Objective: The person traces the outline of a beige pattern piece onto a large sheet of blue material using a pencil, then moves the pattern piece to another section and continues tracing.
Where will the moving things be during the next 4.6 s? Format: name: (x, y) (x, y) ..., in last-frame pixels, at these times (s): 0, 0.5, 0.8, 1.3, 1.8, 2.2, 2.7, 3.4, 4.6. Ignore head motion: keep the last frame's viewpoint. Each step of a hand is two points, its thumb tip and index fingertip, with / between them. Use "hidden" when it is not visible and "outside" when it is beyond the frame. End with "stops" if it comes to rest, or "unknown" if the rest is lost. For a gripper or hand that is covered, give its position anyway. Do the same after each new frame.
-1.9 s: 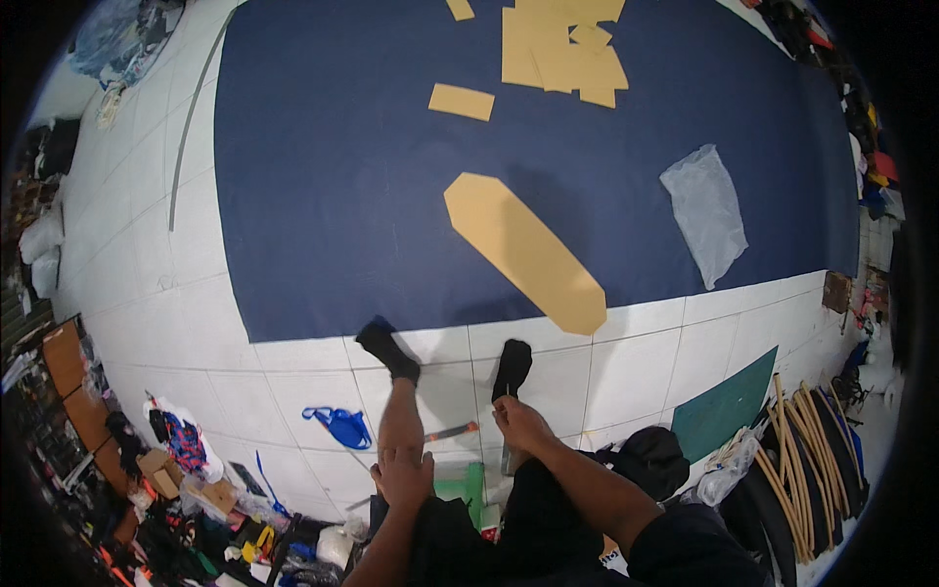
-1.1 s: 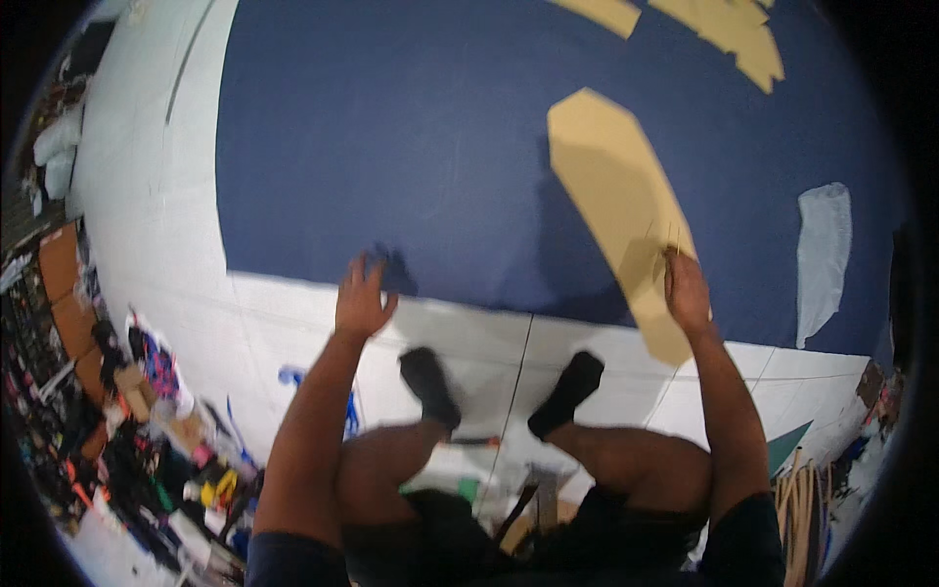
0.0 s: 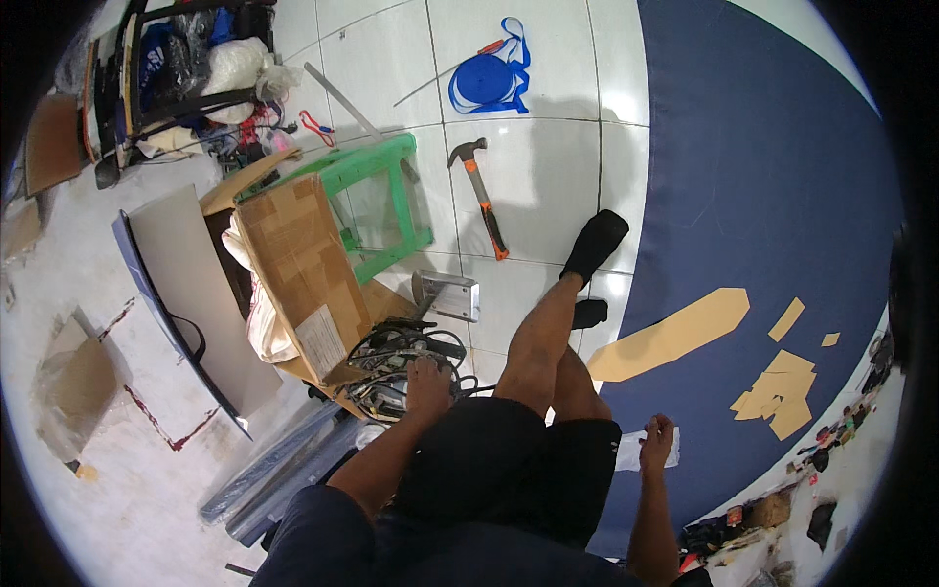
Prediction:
long beige octagonal pattern piece: (672, 336) (672, 336) (672, 336) (672, 336) (672, 336) (672, 336) (672, 336) (672, 336) (702, 318)
cutting machine with coiled black cord: (411, 357) (411, 357) (411, 370) (414, 365) (405, 364) (384, 361) (381, 365) (380, 362) hidden
left hand: (449, 385)/(446, 368) (444, 402)/(427, 387) (426, 396)/(405, 402) (398, 399)/(399, 401) (391, 405)/(378, 404) (373, 402)/(350, 395) (374, 412)/(360, 400) (419, 305)/(405, 278) (420, 187)/(416, 168)
right hand: (652, 422)/(655, 418) (668, 412)/(670, 409) (679, 402)/(683, 399) (668, 405)/(674, 401) (685, 401)/(692, 399) (673, 399)/(680, 395) (678, 396)/(687, 391) (648, 399)/(654, 395) (661, 319)/(681, 325)

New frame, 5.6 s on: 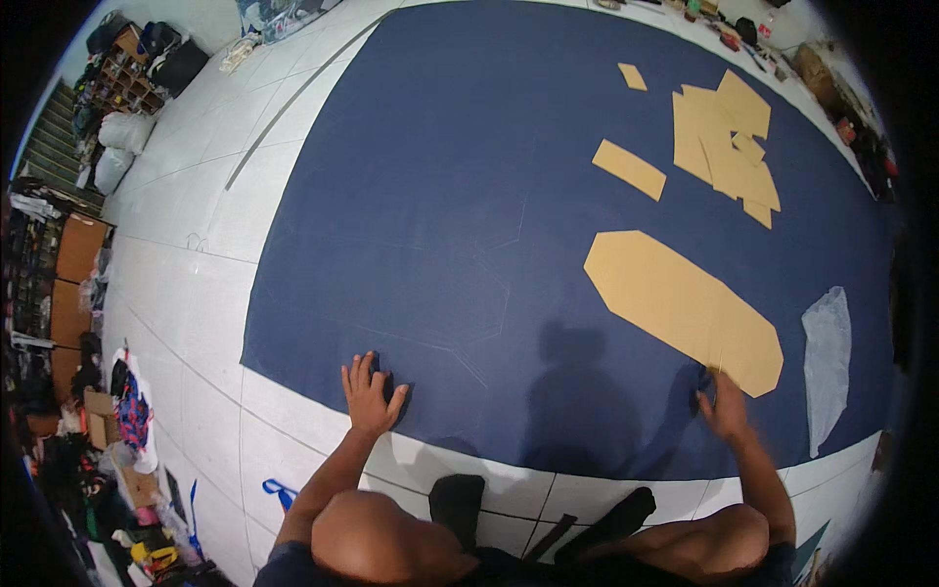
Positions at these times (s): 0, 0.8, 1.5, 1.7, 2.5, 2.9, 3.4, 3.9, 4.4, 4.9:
long beige octagonal pattern piece: (684, 307) (693, 309) (693, 309) (694, 312) (652, 354) (652, 354) (652, 354) (652, 354) (652, 354) (629, 370)
pencil: (712, 376) (702, 440) (712, 366) (702, 338) (662, 248) (645, 147) (763, 192) (645, 88) hidden hidden
medium beige rectangular pattern piece: (629, 169) (629, 169) (629, 169) (629, 169) (629, 169) (628, 148) hidden hidden hidden hidden
pile of beige pattern pieces: (725, 144) (725, 144) (725, 144) (725, 144) (725, 144) (725, 144) (751, 142) (750, 132) (755, 119) (773, 259)
left hand: (401, 385)/(382, 365) (440, 278)/(406, 236) (480, 369)/(482, 325) (474, 383)/(474, 338) (590, 231)/(570, 199) (583, 245)/(561, 214) (581, 259)/(558, 227) (581, 270)/(562, 233) (579, 276)/(558, 240) (584, 266)/(560, 236)
right hand: (702, 397)/(711, 368) (675, 472)/(690, 449) (700, 386)/(704, 370) (690, 354)/(696, 335) (653, 277)/(653, 257) (627, 164)/(631, 147) (752, 196)/(760, 193) (627, 101)/(630, 90) (732, 157)/(742, 153) (678, 398)/(696, 382)

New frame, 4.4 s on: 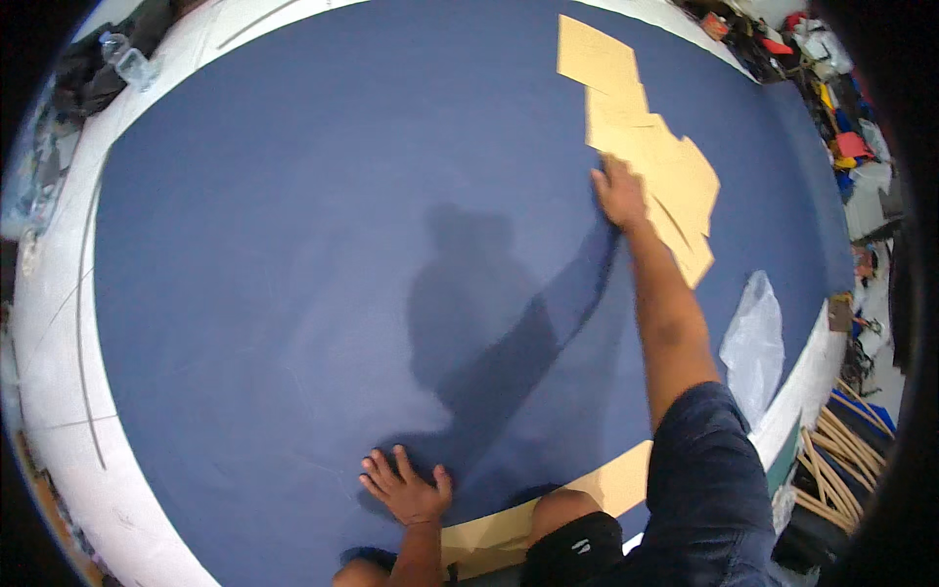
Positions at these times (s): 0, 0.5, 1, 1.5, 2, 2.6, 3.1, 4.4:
long beige octagonal pattern piece: (565, 499) (524, 512) (540, 516) (532, 537) (528, 550) (530, 582) outside outside
pencil: hidden hidden hidden (607, 456) (582, 507) (582, 529) stops
pile of beige pattern pieces: (648, 154) (650, 564) stops
left hand: (434, 468)/(393, 448) (435, 461)/(393, 443) (419, 445)/(379, 427) (372, 480)/(342, 449) outside/(377, 583) (426, 579)/(421, 569) (423, 578)/(416, 567) (421, 578)/(414, 566)
right hand: (594, 172)/(607, 154) (587, 486)/(602, 460) (573, 488)/(594, 462) (580, 477)/(602, 457) (569, 524)/(578, 508) (570, 544)/(579, 532) stops

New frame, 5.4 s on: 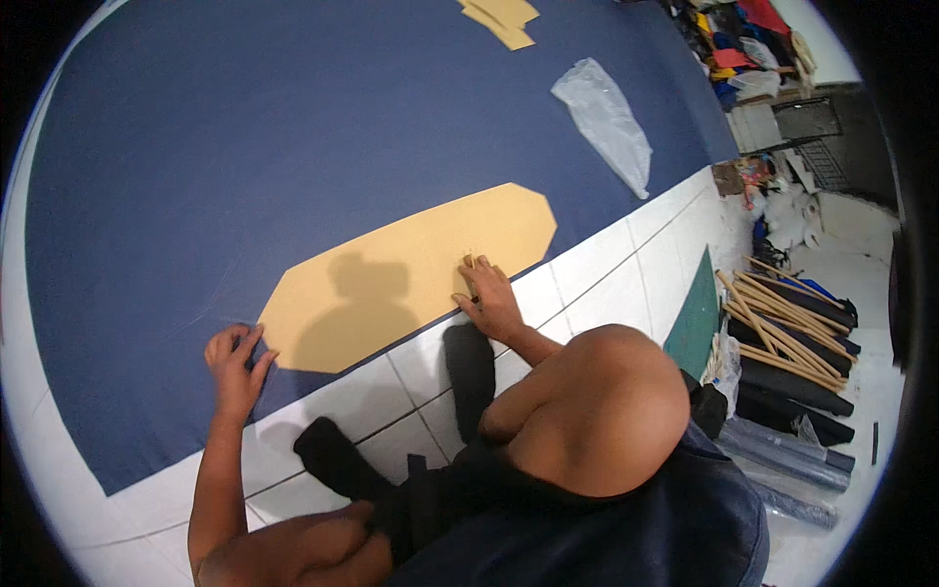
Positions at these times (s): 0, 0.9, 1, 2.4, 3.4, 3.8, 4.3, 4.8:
pencil: (469, 266) (506, 260) (501, 260) (502, 262) (500, 258) (497, 263) (497, 259) (279, 285)
left hand: (273, 358)/(259, 330) (285, 353)/(274, 334) (281, 353)/(272, 335) (328, 361)/(321, 329) (337, 375)/(324, 325) (363, 339)/(328, 306) (367, 333)/(335, 291) (372, 329)/(336, 302)
right hand: (459, 299)/(465, 268) (488, 290)/(499, 262) (486, 289)/(498, 261) (488, 289)/(499, 262) (483, 290)/(496, 261) (481, 290)/(492, 265) (486, 270)/(502, 241) (279, 289)/(275, 287)

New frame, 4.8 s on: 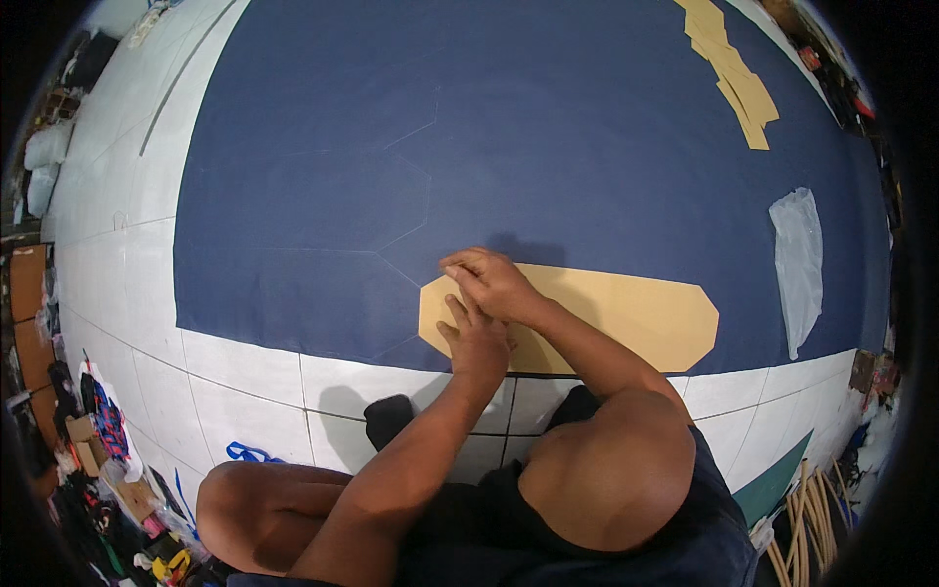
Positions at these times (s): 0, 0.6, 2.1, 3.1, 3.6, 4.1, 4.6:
pencil: (452, 264) (435, 280) (568, 278) (681, 288) (708, 298) (705, 300) (717, 324)
left hand: (510, 343)/(492, 302) (512, 339)/(487, 306) (502, 348)/(492, 290) (507, 326)/(542, 310) (521, 352)/(561, 331) (534, 362)/(578, 330) (532, 361)/(575, 330)
right hand: (451, 269)/(447, 264) (436, 285)/(433, 277) (564, 277)/(565, 269) (671, 284)/(669, 283) (704, 292)/(700, 293) (703, 296)/(701, 296) (715, 316)/(710, 316)

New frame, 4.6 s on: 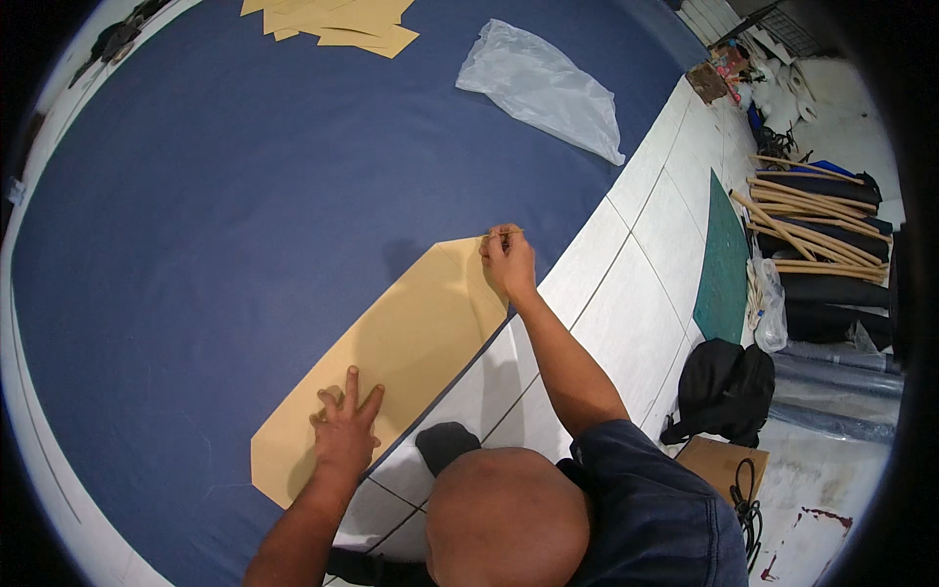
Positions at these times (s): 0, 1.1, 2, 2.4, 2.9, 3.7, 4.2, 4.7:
pencil: (503, 233) (520, 261) (521, 272) (523, 273) (526, 279) (516, 329) (481, 359) (509, 335)
left hand: (375, 444)/(378, 390) (379, 421)/(401, 381) (409, 387)/(437, 361) (440, 362)/(455, 341) (462, 347)/(475, 329) (461, 342)/(489, 324) (457, 344)/(486, 322) (457, 336)/(476, 320)
right hand: (492, 231)/(491, 234) (517, 258)/(515, 260) (519, 271)/(519, 271) (519, 271)/(520, 270) (519, 275)/(520, 272) (512, 330)/(513, 321) (480, 372)/(478, 358) (505, 346)/(500, 332)

